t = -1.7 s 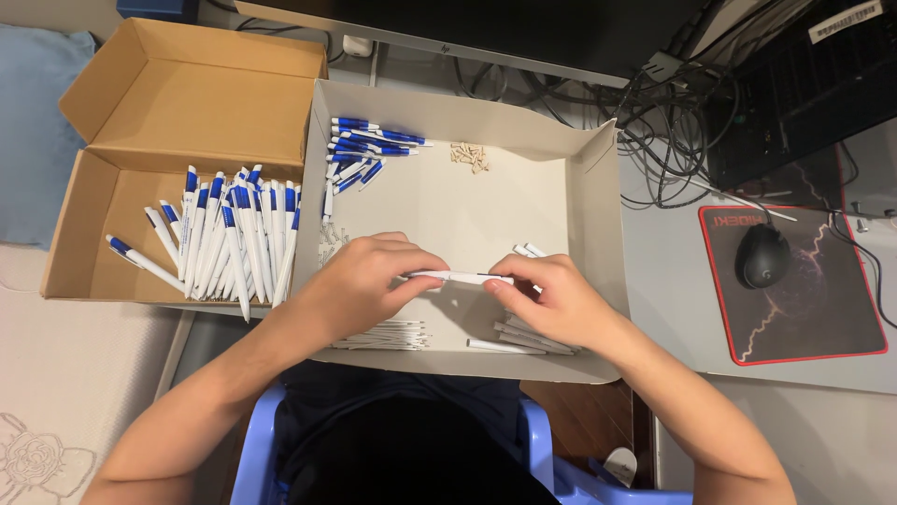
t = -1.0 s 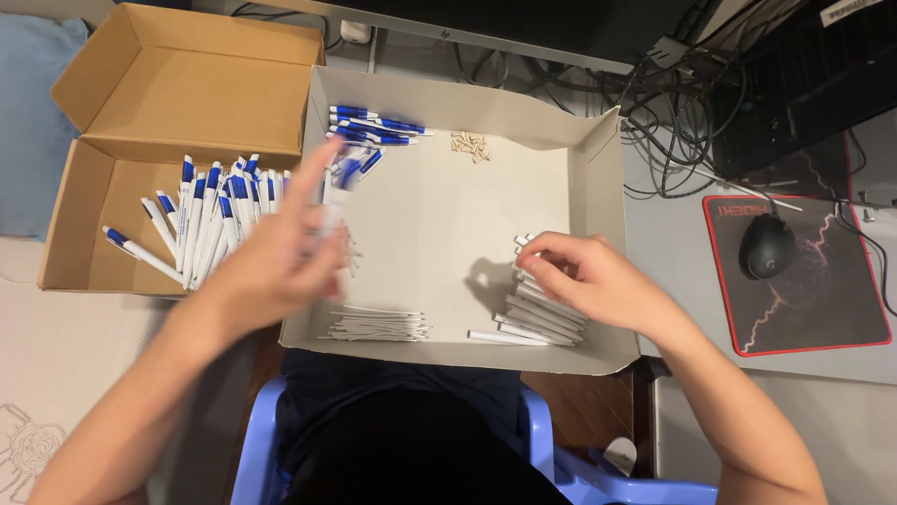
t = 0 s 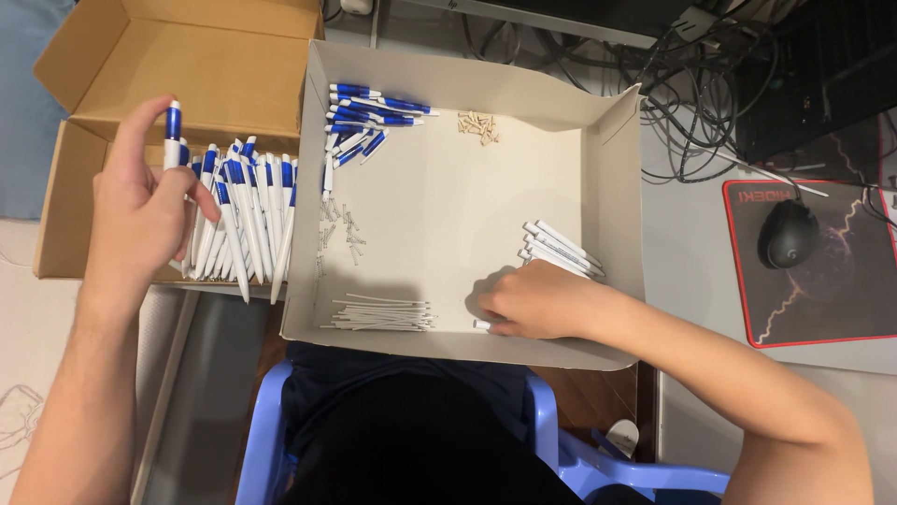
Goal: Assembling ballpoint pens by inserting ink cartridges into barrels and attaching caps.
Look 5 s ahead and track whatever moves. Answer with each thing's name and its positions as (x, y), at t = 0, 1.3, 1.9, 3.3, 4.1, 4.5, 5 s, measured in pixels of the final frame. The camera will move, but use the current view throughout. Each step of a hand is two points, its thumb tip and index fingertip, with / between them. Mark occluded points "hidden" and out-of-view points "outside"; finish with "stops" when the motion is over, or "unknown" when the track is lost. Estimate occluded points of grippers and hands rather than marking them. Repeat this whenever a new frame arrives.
white pen with blue cap: (172, 154) hidden (184, 187) stops
thin white ink cartridge: hidden hidden (409, 274) (550, 201) (535, 221) (530, 225) (518, 238)
left hand: (176, 187)/(178, 100) (238, 152)/(242, 136) (346, 200)/(353, 205) (367, 202)/(369, 201) (453, 256)/(463, 250) (456, 254)/(465, 252) (455, 249)/(464, 244)
right hand: (496, 330)/(513, 313) (418, 297)/(426, 290) (445, 295)/(439, 278) (537, 221)/(522, 224) (500, 236)/(489, 235) (498, 241)/(486, 238) (489, 244)/(468, 245)

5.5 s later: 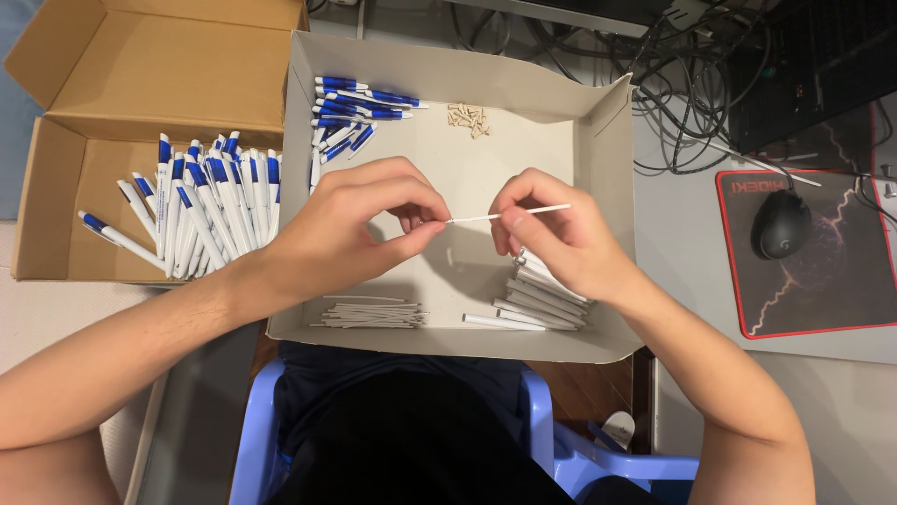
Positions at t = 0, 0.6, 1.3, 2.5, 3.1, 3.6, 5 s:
thin white ink cartridge: (507, 215) (457, 215) (394, 196) (441, 235) hidden hidden hidden
small metal spring: (460, 220) (448, 206) (435, 191) hidden hidden hidden hidden
white pen barrel: hidden hidden (544, 232) (471, 243) (482, 219) stops
left hand: (434, 223)/(447, 223) (462, 223)/(471, 216) (417, 191)/(423, 198) (439, 237)/(435, 238) (369, 171)/(361, 186) (289, 146)/(305, 164) (405, 207)/(435, 184)
right hand: (507, 213)/(494, 223) (497, 208)/(479, 199) (543, 227)/(538, 216) (469, 248)/(465, 236) (484, 225)/(486, 219) (482, 236)/(483, 228) (484, 232)/(468, 221)

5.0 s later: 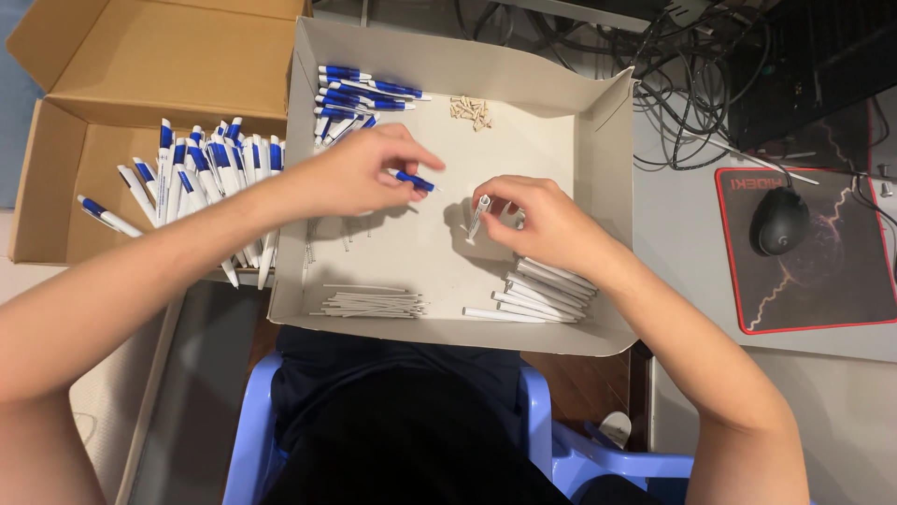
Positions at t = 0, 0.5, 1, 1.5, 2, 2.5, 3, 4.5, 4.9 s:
white pen barrel: (481, 210) (467, 218) (460, 226) stops
blue pen cap with clip: (412, 180) (428, 197) (435, 216) stops
small beige plastic insert: hidden hidden hidden hidden (474, 124) (477, 178) (471, 203) (459, 222) (465, 220)
left hand: (408, 194)/(439, 171) (450, 216)/(448, 205) (456, 233)/(443, 229) (450, 235)/(443, 224) (446, 239)/(444, 222) (450, 237)/(444, 221) (455, 236)/(438, 214) stops
right hand: (486, 220)/(471, 209) (475, 223)/(464, 216) (477, 225)/(469, 207) (505, 135)/(500, 120) (489, 132)/(486, 123) (486, 179)/(475, 167) (477, 209)/(473, 204) (466, 226)/(461, 226) (469, 226)/(461, 223)

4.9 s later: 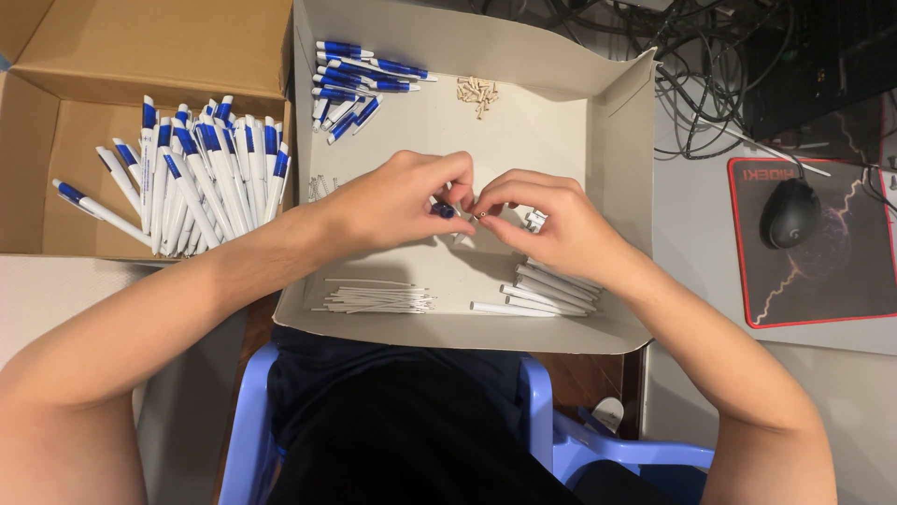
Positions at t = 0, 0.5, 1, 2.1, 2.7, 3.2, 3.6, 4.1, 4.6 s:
white pen barrel: (472, 222) (476, 215) (505, 199) (511, 201) (510, 211) (511, 202) (506, 233) (503, 242) (494, 271)
blue pen cap with clip: (443, 209) (434, 175) (453, 182) (453, 188) (453, 206) (442, 187) (449, 219) (440, 234) (427, 269)
small beige plastic insert: (479, 215) (480, 207) (482, 190) hidden hidden hidden hidden hidden hidden
left hand: (467, 230)/(449, 202) (452, 189)/(442, 172) (457, 189)/(468, 174) (460, 197)/(482, 188) (465, 217)/(475, 208) (461, 195)/(470, 190) (460, 228)/(472, 220) (444, 235)/(458, 234) (427, 279)/(454, 254)
right hand: (483, 221)/(474, 217) (483, 216)/(477, 210) (499, 191)/(480, 183) (499, 204)/(483, 196) (495, 209)/(487, 199) (513, 219)/(498, 182) (541, 237)/(522, 230) (537, 258)/(529, 231) (548, 268)/(528, 266)

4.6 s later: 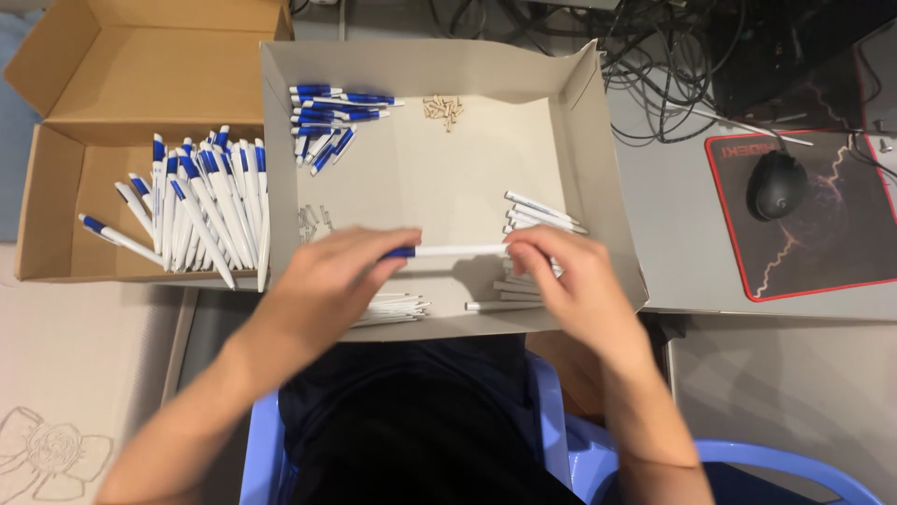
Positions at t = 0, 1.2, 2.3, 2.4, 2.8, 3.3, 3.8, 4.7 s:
white pen barrel: (464, 250) (461, 258) (461, 260) (461, 261) (459, 264) (459, 265) (459, 268) (170, 197)
blue pen cap with clip: (401, 252) (401, 258) (400, 259) (400, 261) (399, 264) (397, 262) (398, 268) (126, 133)
left hand: (399, 259)/(421, 234) (401, 270)/(417, 253) (402, 272)/(417, 253) (404, 271)/(418, 254) (402, 275)/(416, 255) (401, 274)/(416, 253) (397, 273)/(411, 259) (134, 149)/(111, 118)
right hand: (518, 245)/(499, 244) (505, 250)/(492, 255) (500, 260)/(486, 262) (503, 259)/(491, 272) (503, 260)/(494, 277) (504, 264)/(504, 289) (498, 270)/(501, 287) (549, 223)/(546, 214)

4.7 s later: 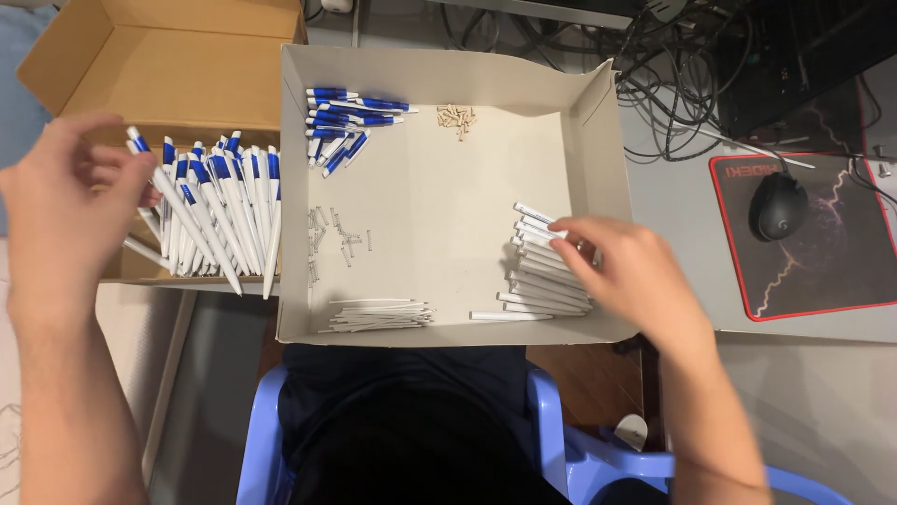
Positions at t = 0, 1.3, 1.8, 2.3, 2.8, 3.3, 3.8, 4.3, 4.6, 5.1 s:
thin white ink cartridge: hidden hidden hidden (387, 278) (493, 178) (480, 196) (480, 199) (474, 212) (465, 221) (462, 205)
small metal spring: hidden hidden (369, 212) (373, 189) (423, 222) (429, 226) (431, 225) (436, 221) (436, 220) hidden
left hand: (146, 160)/(125, 128) (360, 238)/(363, 241) (358, 217)/(363, 213) (362, 192)/(368, 189) (406, 226)/(412, 216) (414, 231)/(423, 224) (416, 231)/(424, 226) (417, 226)/(425, 222) (413, 220)/(426, 221) (475, 217)/(484, 216)
right hand: (556, 244)/(552, 235) (403, 294)/(397, 283) (398, 298)/(384, 284) (414, 293)/(404, 273) (467, 203)/(452, 204) (464, 208)/(447, 209) (465, 208)/(446, 208) (459, 220)/(444, 219) (478, 220)/(470, 237) (477, 223)/(469, 236)

